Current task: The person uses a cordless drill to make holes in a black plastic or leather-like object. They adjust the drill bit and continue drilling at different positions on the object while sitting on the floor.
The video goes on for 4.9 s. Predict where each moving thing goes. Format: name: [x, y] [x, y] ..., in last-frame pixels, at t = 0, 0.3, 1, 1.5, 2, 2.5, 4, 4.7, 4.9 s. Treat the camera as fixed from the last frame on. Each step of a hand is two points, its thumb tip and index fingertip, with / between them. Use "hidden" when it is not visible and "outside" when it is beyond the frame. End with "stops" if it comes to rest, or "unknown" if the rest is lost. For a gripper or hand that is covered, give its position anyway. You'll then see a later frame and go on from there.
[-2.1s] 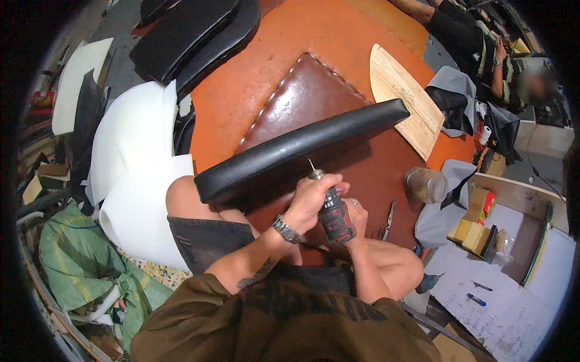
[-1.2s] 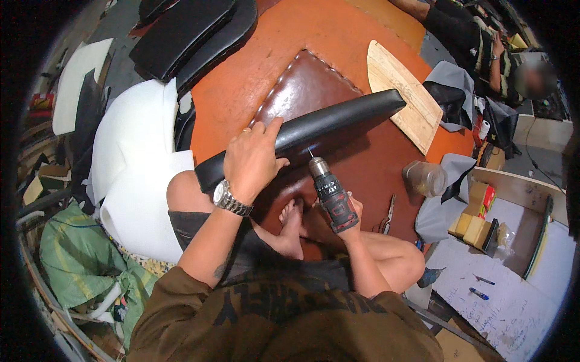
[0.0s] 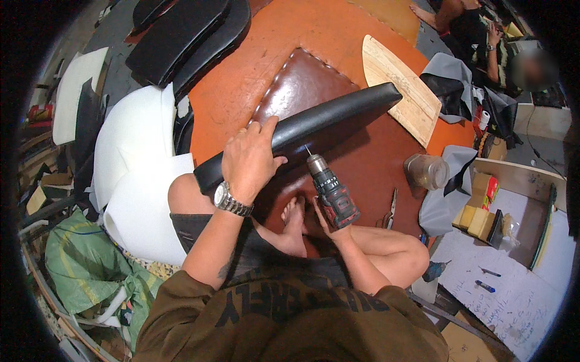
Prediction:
left hand: [279, 159]/[273, 121] [280, 161]/[273, 122] [280, 160]/[273, 125] [331, 156]/[337, 171] [333, 151]/[330, 162] [267, 143]/[255, 108] [273, 164]/[261, 130] [331, 153]/[338, 159] [330, 151]/[333, 159]
right hand: [313, 204]/[321, 190] [313, 203]/[321, 189] [314, 200]/[325, 184] [320, 204]/[323, 194] [321, 203]/[327, 188] [322, 201]/[325, 192] [330, 197]/[332, 182] stops

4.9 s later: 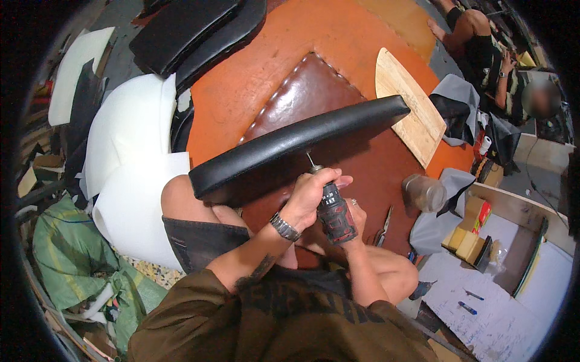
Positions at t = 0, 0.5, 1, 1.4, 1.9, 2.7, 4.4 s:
black leather padded panel: [297, 148] [297, 148] [297, 145] [301, 154] stops
left hand: [335, 169]/[336, 177] [316, 176]/[300, 176] [295, 167]/[287, 120] [297, 176]/[294, 127] [307, 187]/[297, 129] [306, 188]/[293, 128] [290, 170]/[296, 129]

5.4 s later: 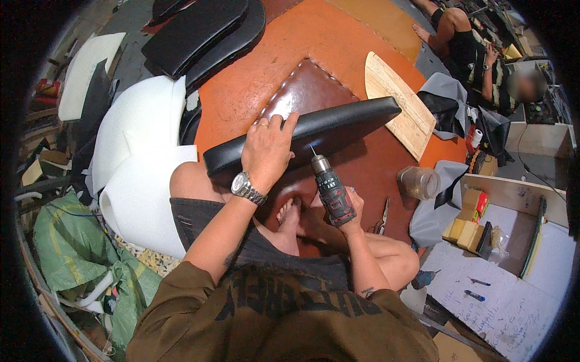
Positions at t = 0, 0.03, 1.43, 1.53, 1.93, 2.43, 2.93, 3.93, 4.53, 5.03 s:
black and red cordless drill: [333, 191] [333, 191] [334, 192] [335, 193] [339, 198] [354, 229] [349, 255] [336, 307] [341, 320] [340, 315]
black leather padded panel: [302, 138] [302, 138] [303, 135] [304, 134] [303, 132] [315, 178] [320, 220] stops
thin metal drill bit: [314, 150] [314, 150] [314, 148] [314, 149] [318, 150] [327, 145] [315, 165] [299, 199] [288, 233] [277, 231]
left hand: [290, 153]/[294, 115] [290, 154]/[294, 116] [290, 150]/[294, 112] [291, 150]/[294, 112] [289, 147]/[292, 110] [304, 175]/[317, 153] [310, 252]/[342, 223] [363, 322]/[363, 312] [355, 336]/[360, 323] [347, 328]/[348, 316]
right hand: [326, 199]/[332, 191] [326, 200]/[332, 193] [323, 202]/[334, 192] [324, 203]/[334, 193] [327, 207]/[337, 199] [320, 234]/[335, 214] [306, 261]/[326, 233] [316, 269]/[311, 248] [300, 318]/[310, 282] [295, 306]/[316, 276]

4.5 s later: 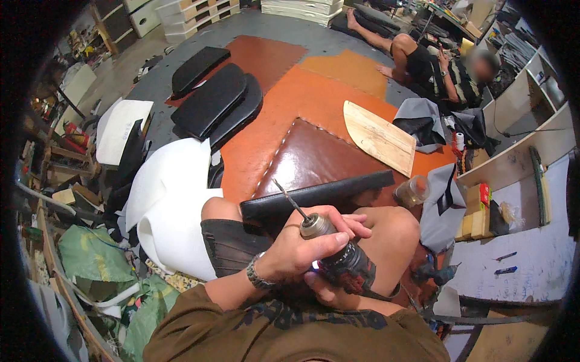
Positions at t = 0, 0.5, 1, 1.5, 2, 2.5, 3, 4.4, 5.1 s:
black and red cordless drill: [341, 258] [340, 256] [345, 253] [347, 254] [350, 264] [325, 271] [321, 283] [313, 267] [314, 266]
thin metal drill bit: [289, 197] [283, 200] [290, 199] [299, 200] [310, 212] [311, 259] [317, 275] [305, 249] [307, 248]
left hand: [345, 242]/[350, 241] [336, 238]/[339, 239] [341, 239]/[351, 203] [292, 190]/[328, 186] [313, 216]/[346, 200] [349, 300]/[351, 275] [348, 290]/[336, 284] [332, 261]/[321, 263] [332, 260]/[323, 259]
right hand: [310, 279]/[312, 241] [305, 271]/[316, 235] [305, 277]/[305, 246] [305, 267]/[303, 258] [314, 268]/[314, 254] [328, 266]/[328, 247] [304, 265]/[295, 257] [311, 263]/[305, 259] [309, 261]/[303, 256]

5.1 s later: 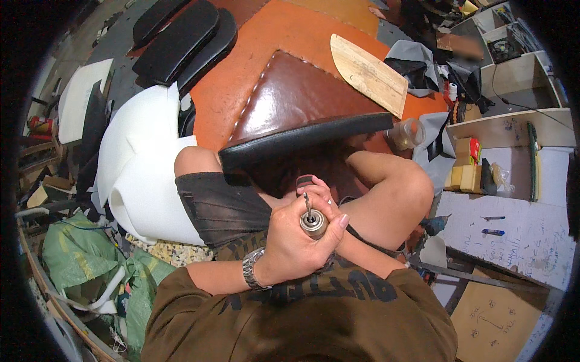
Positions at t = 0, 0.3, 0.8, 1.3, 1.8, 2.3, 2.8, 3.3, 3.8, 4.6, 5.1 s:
black and red cordless drill: [314, 223] [322, 202] [372, 174] [330, 146] [332, 143] [321, 152] [328, 167] [372, 165] [374, 155] [383, 169] [364, 176]
thin metal drill bit: [308, 205] [317, 166] [317, 120] [315, 50] [333, 45] [300, 62] [241, 96] [294, 101] [332, 66] [333, 114] [314, 96]
left hand: [340, 219]/[328, 218] [345, 201]/[337, 180] [324, 122]/[373, 121] [315, 55]/[342, 62] [320, 38]/[361, 50] [319, 69]/[344, 73] [357, 121]/[368, 129] [413, 98]/[407, 107] [361, 52]/[376, 69] [403, 129]/[395, 137] [313, 84]/[346, 96]
right hand: [305, 213]/[296, 207] [329, 202]/[312, 192] [341, 185]/[341, 154] [304, 169]/[320, 138] [317, 169]/[328, 129] [301, 182]/[305, 151] [298, 169]/[297, 143] [314, 184]/[313, 162] [328, 171]/[326, 148] [344, 165]/[338, 141] [330, 181]/[317, 164]

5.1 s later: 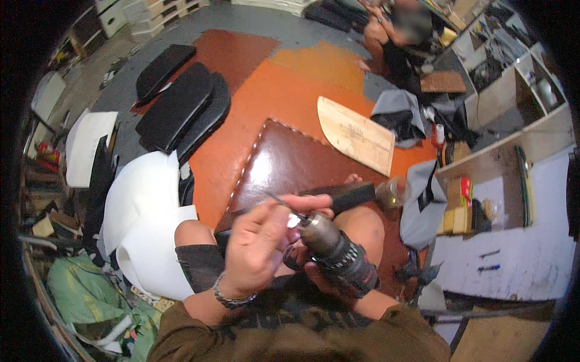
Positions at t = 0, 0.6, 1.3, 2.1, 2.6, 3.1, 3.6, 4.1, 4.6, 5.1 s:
black and red cordless drill: [339, 255] [324, 270] [335, 252] [317, 250] [358, 201] [352, 181] [340, 225] [333, 237] [336, 246] [336, 247]
thin metal drill bit: [283, 204] [245, 160] [256, 168] [256, 168] hidden hidden hidden hidden hidden hidden
left hand: [274, 207]/[309, 205] [249, 160]/[249, 161] [277, 171]/[276, 179] [281, 211]/[308, 218] [329, 158]/[349, 163] [330, 149]/[342, 148] [322, 192]/[331, 196] [344, 236]/[344, 236] [351, 258]/[345, 254] [354, 257]/[345, 250]
right hand: [308, 262]/[298, 246] [294, 274]/[294, 254] [303, 264]/[306, 240] [327, 249]/[319, 225] [356, 215]/[359, 200] [336, 217]/[344, 204] [341, 227]/[345, 212] [336, 226]/[333, 205] [336, 221]/[335, 218] [340, 213]/[337, 215]

